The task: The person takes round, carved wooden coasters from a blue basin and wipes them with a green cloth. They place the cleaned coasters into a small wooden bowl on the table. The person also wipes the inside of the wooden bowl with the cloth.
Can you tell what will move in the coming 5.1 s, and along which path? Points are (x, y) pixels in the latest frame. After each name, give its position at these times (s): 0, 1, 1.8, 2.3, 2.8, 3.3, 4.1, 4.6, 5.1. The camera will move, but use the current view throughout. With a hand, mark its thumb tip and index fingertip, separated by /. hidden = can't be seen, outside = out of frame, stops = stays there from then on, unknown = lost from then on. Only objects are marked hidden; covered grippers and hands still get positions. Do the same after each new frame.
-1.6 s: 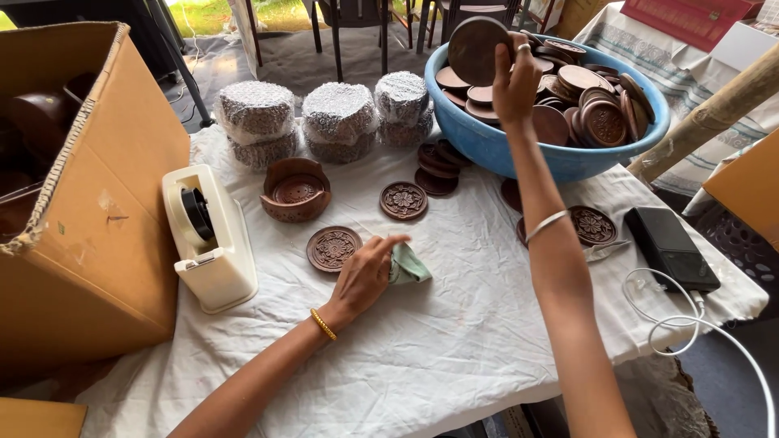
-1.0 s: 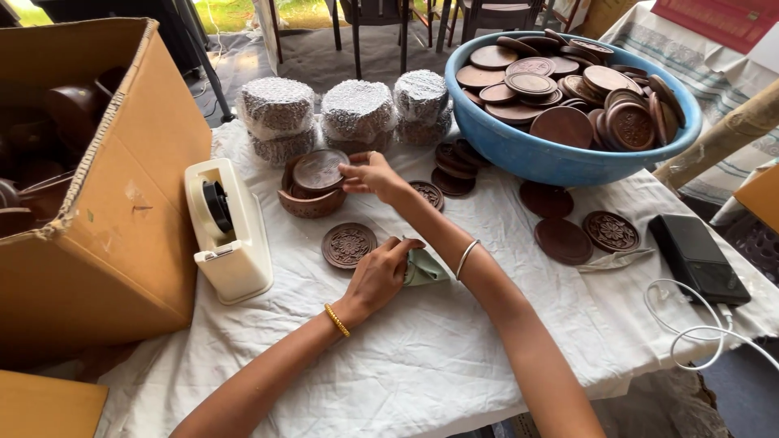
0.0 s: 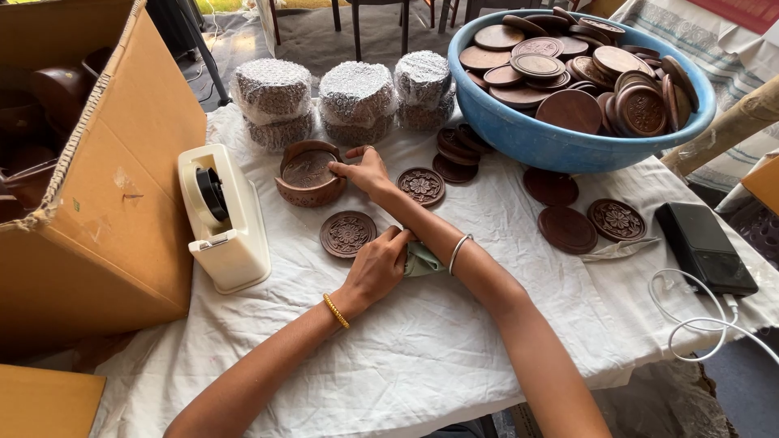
round wooden coaster: (310, 170) (353, 89) hidden hidden hidden hidden hidden hidden hidden
right hand: (331, 165)/(353, 155) (387, 77)/(383, 87) (585, 58)/(608, 47) (483, 67)/(481, 53) (470, 83)/(483, 67) (495, 72)/(507, 66) (534, 71)/(524, 41) (540, 61)/(537, 25) (563, 33)/(575, 11)

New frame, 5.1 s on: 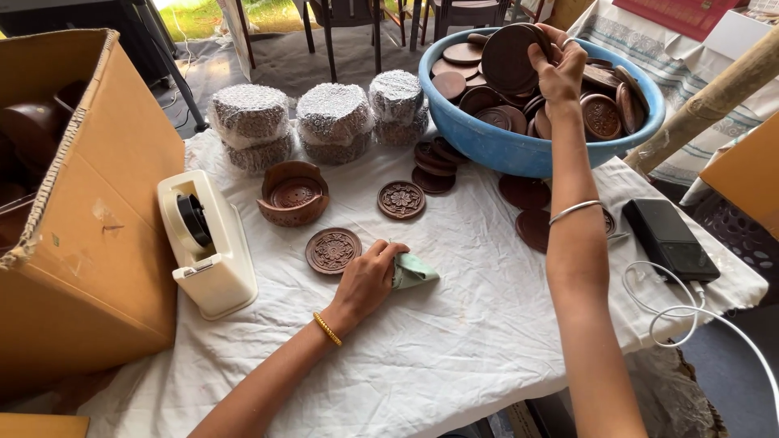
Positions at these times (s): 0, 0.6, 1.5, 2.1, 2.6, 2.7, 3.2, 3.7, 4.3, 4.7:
dark wooden coaster: hidden hidden (505, 64) (297, 186) (297, 185) (298, 185) (307, 164) (387, 209) (404, 235) (405, 238)
plain dark wooden coaster: (514, 58) (498, 95) hidden hidden hidden hidden hidden hidden hidden hidden
left hand: (393, 262)/(404, 249) (394, 260)/(405, 249) (395, 260)/(405, 247) (397, 264)/(409, 241) (396, 261)/(409, 240) (396, 262)/(409, 239) (400, 256)/(410, 242) (367, 229)/(361, 214) (376, 234)/(375, 221) (379, 236)/(378, 221)
right hand: (527, 45)/(537, 24) (512, 62)/(516, 50) (516, 31)/(538, 25) (316, 179)/(328, 162) (321, 181)/(338, 169) (321, 181)/(338, 167) (327, 150)/(344, 131) (382, 178)/(377, 158) (470, 105)/(527, 79) (496, 104)/(516, 82)

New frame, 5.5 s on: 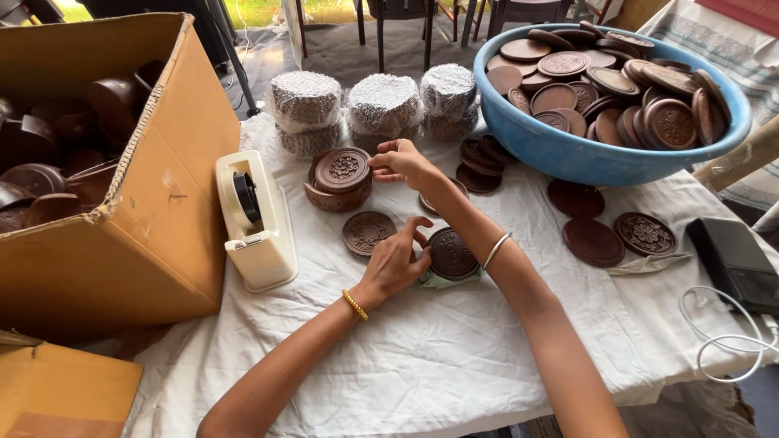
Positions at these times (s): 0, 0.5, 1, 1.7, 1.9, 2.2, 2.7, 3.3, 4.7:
dark wooden coaster: (453, 253) (451, 254) (457, 252) (462, 254) (465, 255) (472, 256) (478, 258) (481, 251) (475, 210)
large flower-carved coaster: (342, 168) (336, 169) (431, 69) (562, 87) (560, 94) (557, 105) (553, 120) stops
left hand: (428, 253)/(426, 223) (430, 250)/(428, 221) (430, 249)/(427, 227) (438, 258)/(429, 232) (438, 259)/(428, 233) (437, 258)/(429, 234) (441, 258)/(432, 236) (444, 256)/(435, 237) (437, 272)/(430, 251)
right hand: (369, 160)/(378, 149) (360, 172)/(363, 168) (463, 86)/(465, 76) (537, 70)/(531, 62) (551, 62)/(546, 54) (533, 61)/(555, 38) (630, 142)/(680, 103) (628, 156)/(647, 92) (585, 128)/(586, 70)

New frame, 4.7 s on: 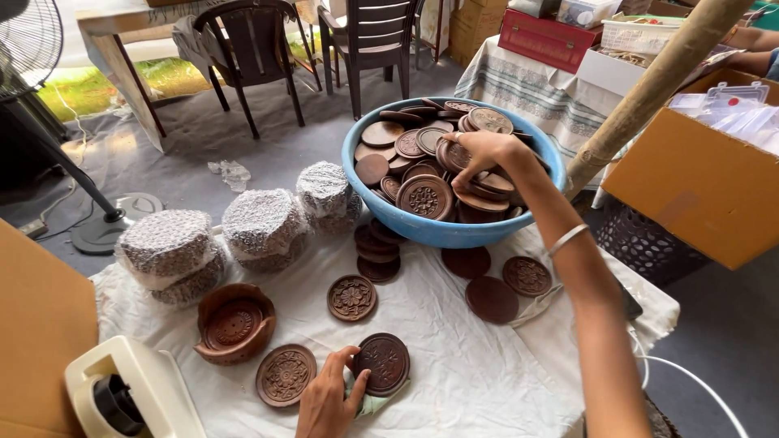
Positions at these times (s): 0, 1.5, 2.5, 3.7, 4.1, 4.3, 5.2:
dark wooden coaster: (380, 364) (363, 382) (388, 404) stops
reddish wooden coaster: hidden (460, 205) (354, 315) (229, 309) (214, 320) (214, 320) hidden
dark brown wooden coaster: hidden hidden (321, 304) (317, 343) (276, 327) (272, 328) (229, 301)
plain brown wooden coaster: hidden hidden (346, 314) hidden (313, 338) (314, 332) (335, 303)
left hand: (365, 371)/(353, 349) (366, 380)/(354, 356) (333, 356)/(311, 325) (334, 348)/(320, 339) (293, 343)/(282, 327) (288, 346)/(275, 329) (233, 310)/(192, 298)
right hand: (458, 188)/(444, 134) (475, 210)/(467, 179) (346, 292)/(335, 273) (248, 273)/(252, 265) (296, 268)/(298, 266) (318, 333)/(314, 321) (344, 302)/(341, 288)

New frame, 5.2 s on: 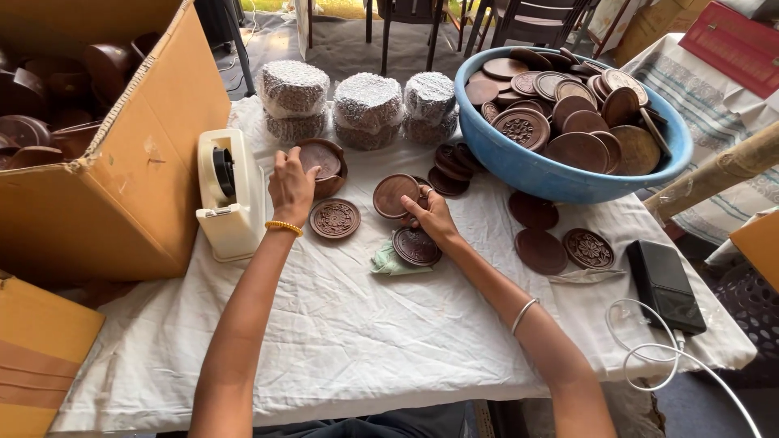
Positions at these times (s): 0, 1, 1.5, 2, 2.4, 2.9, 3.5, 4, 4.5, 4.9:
dark wooden coaster: (416, 246) (416, 246) (416, 246) (416, 246) (416, 246) (431, 238) (446, 230) (470, 226) (493, 223) (493, 223)
light brown carved coaster: (335, 219) (335, 219) (339, 218) (362, 218) (315, 155) stops
green cloth: (392, 259) (392, 259) (392, 259) (392, 259) (392, 259) (390, 262) (397, 255) (432, 231) (466, 208) (466, 208)
plain brown wooden coaster: (396, 196) (311, 160) (313, 161) (313, 161) hidden hidden hidden hidden hidden hidden
left hand: (318, 169)/(294, 145) (309, 168)/(285, 152) (342, 225)/(296, 183) (348, 215)/(337, 226) (311, 170)/(314, 174) (323, 170)/(311, 151) (337, 194)/(307, 156) (353, 195)/(279, 154) (351, 182)/(276, 154) (349, 176)/(279, 157)
right hand: (403, 197)/(404, 191) (403, 196)/(400, 193) (400, 203)/(397, 202) (399, 208)/(395, 207) (399, 207)/(396, 206) (380, 291)/(362, 248) (395, 288)/(376, 242) (427, 213)/(427, 204) (399, 215)/(406, 192) (388, 223)/(387, 215)

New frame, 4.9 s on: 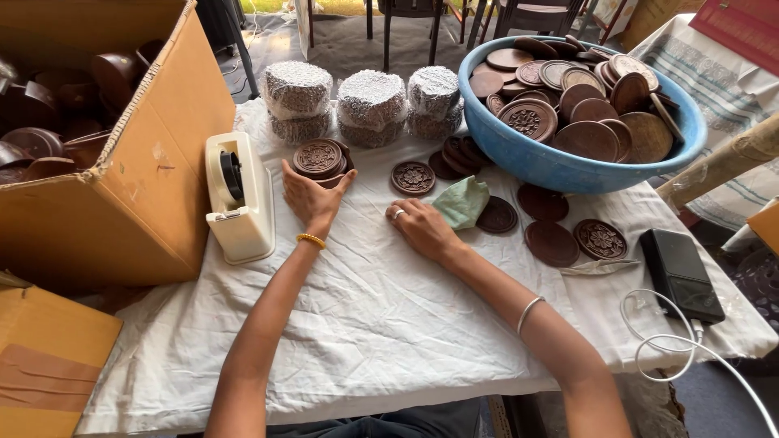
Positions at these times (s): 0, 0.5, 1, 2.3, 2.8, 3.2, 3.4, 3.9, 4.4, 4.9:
light brown carved coaster: (318, 157) (350, 175) (362, 181) (373, 184) (374, 182) (370, 160) (398, 181) (434, 180) (425, 181) (413, 212)
small wooden bowl: (321, 167) (348, 188) (368, 197) (367, 199) (367, 198) (362, 202) (362, 202) (354, 192) (325, 170) (325, 170)
stack of wooden coasters: (319, 163) (349, 182) (363, 188) (372, 190) (373, 187) (370, 169) (395, 185) (427, 185) (419, 186) (403, 201)
left hand: (352, 174)/(281, 158) (350, 208)/(314, 149) (377, 220)/(347, 159) (377, 222)/(369, 151) (371, 218)/(371, 145) (370, 207)/(366, 119) (398, 227)/(405, 122) (406, 226)/(388, 152) (384, 192)/(380, 185) (374, 191)/(369, 177)
right hand: (391, 219)/(390, 212) (392, 219)/(392, 207) (388, 226)/(389, 192) (394, 217)/(404, 180) (394, 218)/(403, 182) (394, 207)/(412, 176) (437, 192)/(417, 174) (448, 178)/(433, 176) (440, 178)/(422, 179) (418, 190)/(416, 180)

